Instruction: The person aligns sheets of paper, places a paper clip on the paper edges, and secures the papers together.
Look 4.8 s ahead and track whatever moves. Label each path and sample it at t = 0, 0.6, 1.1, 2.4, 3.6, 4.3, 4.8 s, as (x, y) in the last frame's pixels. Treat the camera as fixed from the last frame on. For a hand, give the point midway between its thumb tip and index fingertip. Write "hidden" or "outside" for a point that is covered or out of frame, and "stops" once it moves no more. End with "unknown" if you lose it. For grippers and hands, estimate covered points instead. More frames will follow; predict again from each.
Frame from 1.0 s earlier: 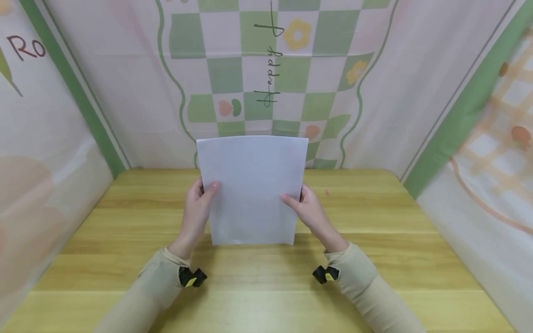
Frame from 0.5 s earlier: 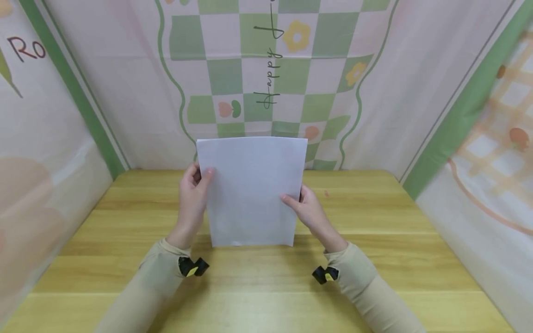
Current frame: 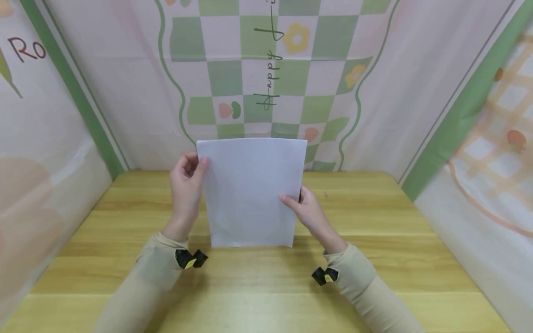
left hand: (216, 158) (214, 149) stops
right hand: (293, 188) (296, 188) (296, 189) (307, 201) (333, 194) (339, 192) (338, 192)

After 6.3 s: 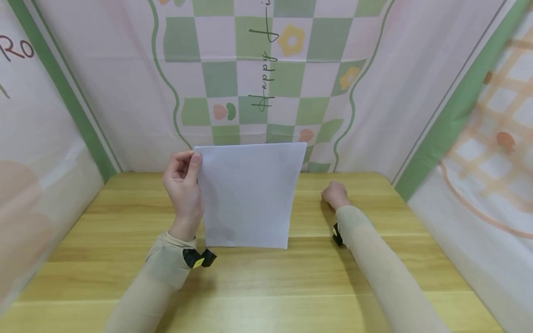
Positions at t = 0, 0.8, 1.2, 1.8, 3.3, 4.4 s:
pink paper clip: hidden hidden hidden (329, 203) (326, 196) (320, 190)
right hand: (337, 194) (339, 197) (339, 199) (339, 198) (338, 189) (331, 182)

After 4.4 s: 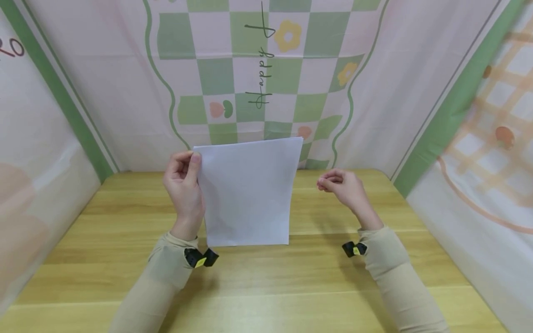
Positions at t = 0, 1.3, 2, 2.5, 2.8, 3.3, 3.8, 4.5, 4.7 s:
pink paper clip: (319, 188) (306, 176) (295, 168) (284, 165) (278, 163) (271, 159) (264, 154) (254, 149) (251, 147)
right hand: (330, 179) (317, 170) (307, 162) (295, 159) (289, 158) (282, 155) (276, 150) (267, 143) (264, 140)

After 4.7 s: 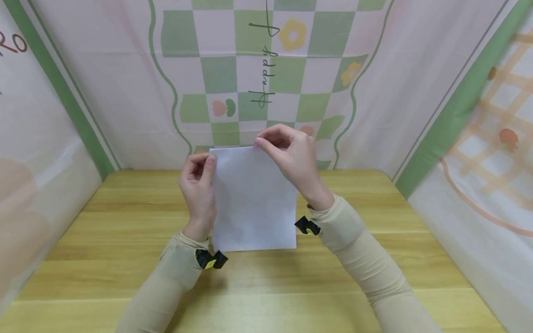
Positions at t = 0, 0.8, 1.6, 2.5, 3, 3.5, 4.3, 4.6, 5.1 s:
pink paper clip: (255, 146) (243, 143) (236, 144) stops
right hand: (268, 139) (256, 134) (249, 136) (245, 138) stops

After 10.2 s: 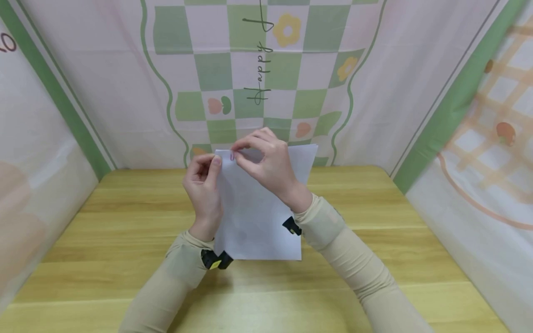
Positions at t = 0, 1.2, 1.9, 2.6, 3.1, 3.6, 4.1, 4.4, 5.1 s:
stack of white paper sheets: (260, 203) (262, 205) (264, 205) (265, 203) (264, 201) (262, 197) (263, 197) (263, 194) (266, 193)
pink paper clip: (232, 156) (227, 155) (227, 154) (225, 151) (224, 150) (223, 149) (225, 144) (227, 140) (229, 139)
left hand: (229, 156) (225, 155) (225, 154) (223, 153) (223, 152) (221, 152) (228, 160) (236, 174) (241, 185)
right hand: (245, 150) (277, 145) (306, 143) (307, 161) (301, 176) (298, 182) (297, 180) stops

